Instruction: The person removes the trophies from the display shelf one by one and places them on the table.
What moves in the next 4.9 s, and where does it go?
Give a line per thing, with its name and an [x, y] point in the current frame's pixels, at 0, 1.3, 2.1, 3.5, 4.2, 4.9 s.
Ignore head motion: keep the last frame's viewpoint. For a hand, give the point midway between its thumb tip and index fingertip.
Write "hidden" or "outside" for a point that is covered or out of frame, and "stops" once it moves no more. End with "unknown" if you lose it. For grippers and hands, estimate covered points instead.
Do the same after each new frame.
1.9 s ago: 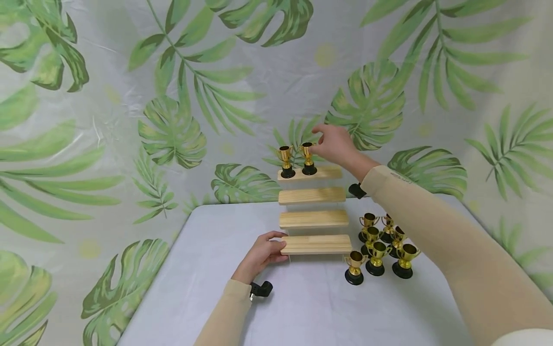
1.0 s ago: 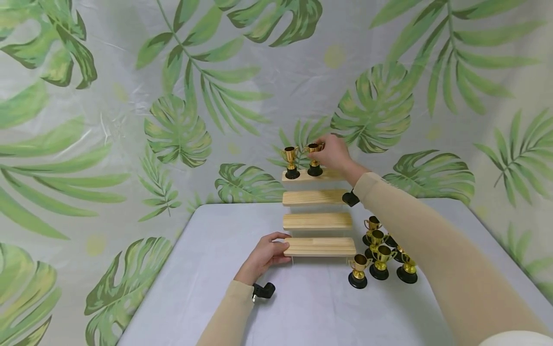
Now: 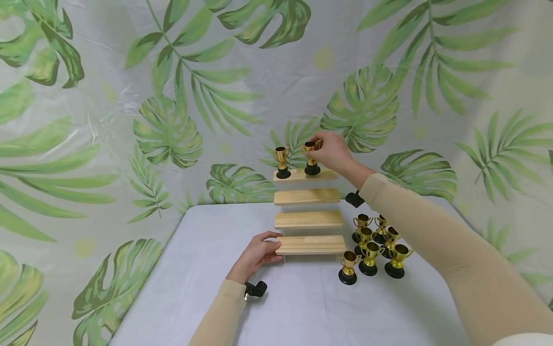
small gold trophy with black base: [311, 159] [329, 181] [329, 219] [315, 265] [315, 272] [316, 272]
right hand: [310, 148] [327, 171] [329, 211] [315, 259] stops

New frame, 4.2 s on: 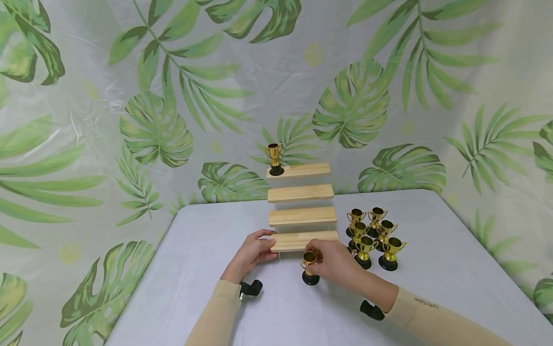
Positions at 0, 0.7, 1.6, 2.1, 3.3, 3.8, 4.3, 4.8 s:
right hand: [309, 261] [309, 259] [308, 237] [301, 210] [285, 152] [281, 150] [276, 151] [275, 153]

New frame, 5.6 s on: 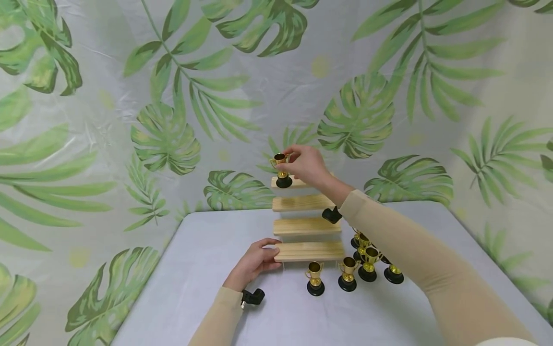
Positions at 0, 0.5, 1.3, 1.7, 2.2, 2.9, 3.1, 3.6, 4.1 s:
small gold trophy with black base: [282, 170] [291, 176] [319, 194] [338, 208] [366, 230] [383, 264] [383, 272] [376, 286] [374, 286]
right hand: [282, 162] [291, 166] [320, 183] [337, 197] [366, 220] [384, 254] [383, 261] [377, 276] [374, 277]

